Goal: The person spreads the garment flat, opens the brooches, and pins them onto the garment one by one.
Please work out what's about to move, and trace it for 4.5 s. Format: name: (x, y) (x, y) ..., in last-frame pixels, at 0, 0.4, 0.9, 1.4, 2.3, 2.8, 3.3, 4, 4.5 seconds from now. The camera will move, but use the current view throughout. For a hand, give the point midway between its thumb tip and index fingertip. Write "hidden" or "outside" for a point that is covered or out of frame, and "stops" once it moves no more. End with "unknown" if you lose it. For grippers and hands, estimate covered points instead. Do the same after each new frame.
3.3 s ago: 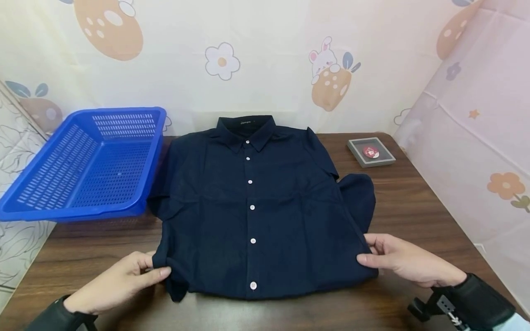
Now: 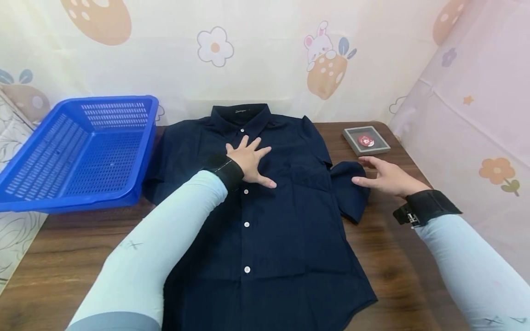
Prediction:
right hand: (366, 169) (364, 176) (360, 177) (374, 179) (420, 150) (460, 125) unknown

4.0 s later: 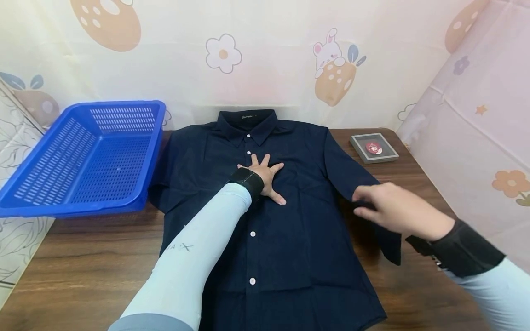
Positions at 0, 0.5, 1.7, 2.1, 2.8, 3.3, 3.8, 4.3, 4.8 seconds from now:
right hand: (365, 207) (374, 213) (463, 171) (409, 261) (396, 293) (396, 288) (365, 236) (308, 179) (286, 169)

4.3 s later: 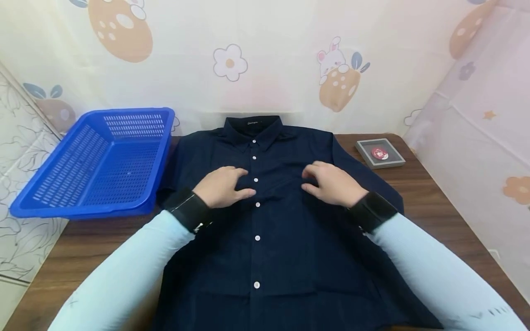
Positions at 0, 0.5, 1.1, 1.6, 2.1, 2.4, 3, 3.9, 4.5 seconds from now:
left hand: (258, 182) (209, 199) (175, 220) (183, 221) (186, 217) (184, 202) (161, 158) (129, 84) (158, 57)
right hand: (312, 184) (290, 173) (289, 177) unknown

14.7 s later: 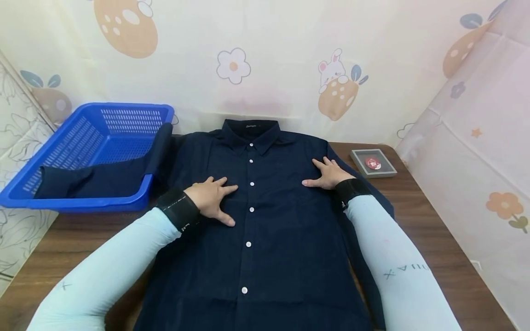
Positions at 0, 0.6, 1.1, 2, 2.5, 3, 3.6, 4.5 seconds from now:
grey display box with red brooch: (373, 163) (373, 163) (373, 163) (370, 162) (369, 162) (367, 160) (331, 135) (225, 151)
right hand: (317, 170) (319, 166) (351, 156) (376, 170) (375, 175) (377, 171) (350, 148) (266, 176)

